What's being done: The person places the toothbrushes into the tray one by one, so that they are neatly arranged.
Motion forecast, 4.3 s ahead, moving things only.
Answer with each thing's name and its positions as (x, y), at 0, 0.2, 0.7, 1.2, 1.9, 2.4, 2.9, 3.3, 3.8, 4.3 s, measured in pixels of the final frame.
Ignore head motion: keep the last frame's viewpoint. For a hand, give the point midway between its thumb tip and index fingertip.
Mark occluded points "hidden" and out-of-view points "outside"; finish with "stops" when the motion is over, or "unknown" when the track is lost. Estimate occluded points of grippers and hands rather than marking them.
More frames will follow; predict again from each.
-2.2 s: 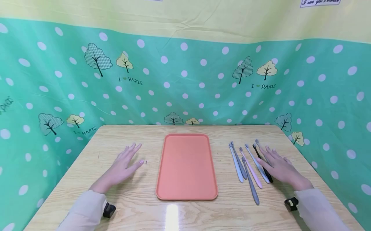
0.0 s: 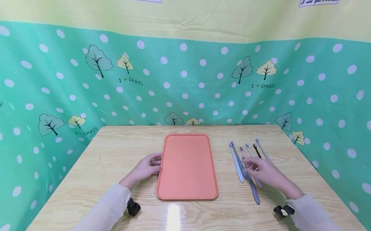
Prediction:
light blue toothbrush: (237, 164) (237, 164) (237, 164) (233, 164) (230, 163) (223, 157) (209, 156) (196, 157) (183, 157) (174, 161)
right hand: (242, 167) (240, 169) (237, 171) (235, 171) (233, 172) (225, 166) (209, 166) (196, 168) (181, 169) (171, 172)

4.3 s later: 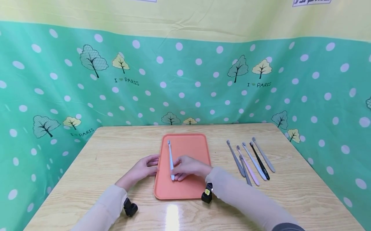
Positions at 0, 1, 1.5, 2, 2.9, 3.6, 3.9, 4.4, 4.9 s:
right hand: (168, 172) (163, 170) (163, 170) (165, 168) (188, 163) (218, 156) (226, 157) (237, 162) (237, 164)

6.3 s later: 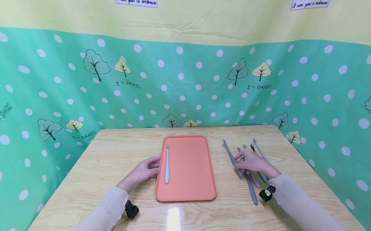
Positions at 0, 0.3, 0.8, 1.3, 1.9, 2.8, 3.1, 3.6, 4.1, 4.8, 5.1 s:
gray toothbrush: (232, 159) (231, 157) (220, 157) (204, 160) (189, 163) (176, 165) stops
right hand: (233, 164) (230, 162) (219, 162) (204, 167) (188, 170) (173, 173) (172, 173) (171, 172) (171, 170) stops

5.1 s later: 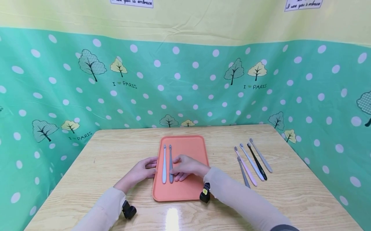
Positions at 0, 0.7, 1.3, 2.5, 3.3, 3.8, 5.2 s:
gray toothbrush: (245, 180) (245, 180) (245, 180) (245, 180) (245, 180) (244, 179) (231, 172)
right hand: (169, 168) (178, 168) (196, 166) (236, 173) (248, 186) (245, 186) (231, 177)

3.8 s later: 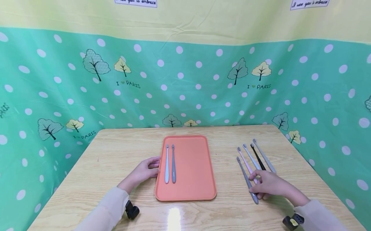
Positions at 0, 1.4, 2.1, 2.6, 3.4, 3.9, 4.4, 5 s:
gray toothbrush: (248, 181) (235, 173) (216, 166) (204, 163) (188, 160) (182, 161) (180, 163) (179, 163)
right hand: (248, 187) (234, 177) (215, 169) (203, 168) (186, 165) (181, 167) (177, 167) (176, 168)

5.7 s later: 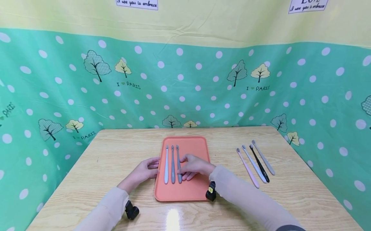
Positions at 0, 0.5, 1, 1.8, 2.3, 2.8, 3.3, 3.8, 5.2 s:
right hand: (176, 168) (176, 168) (179, 167) (200, 164) (216, 161) (233, 161) (248, 166) (252, 170) (247, 174)

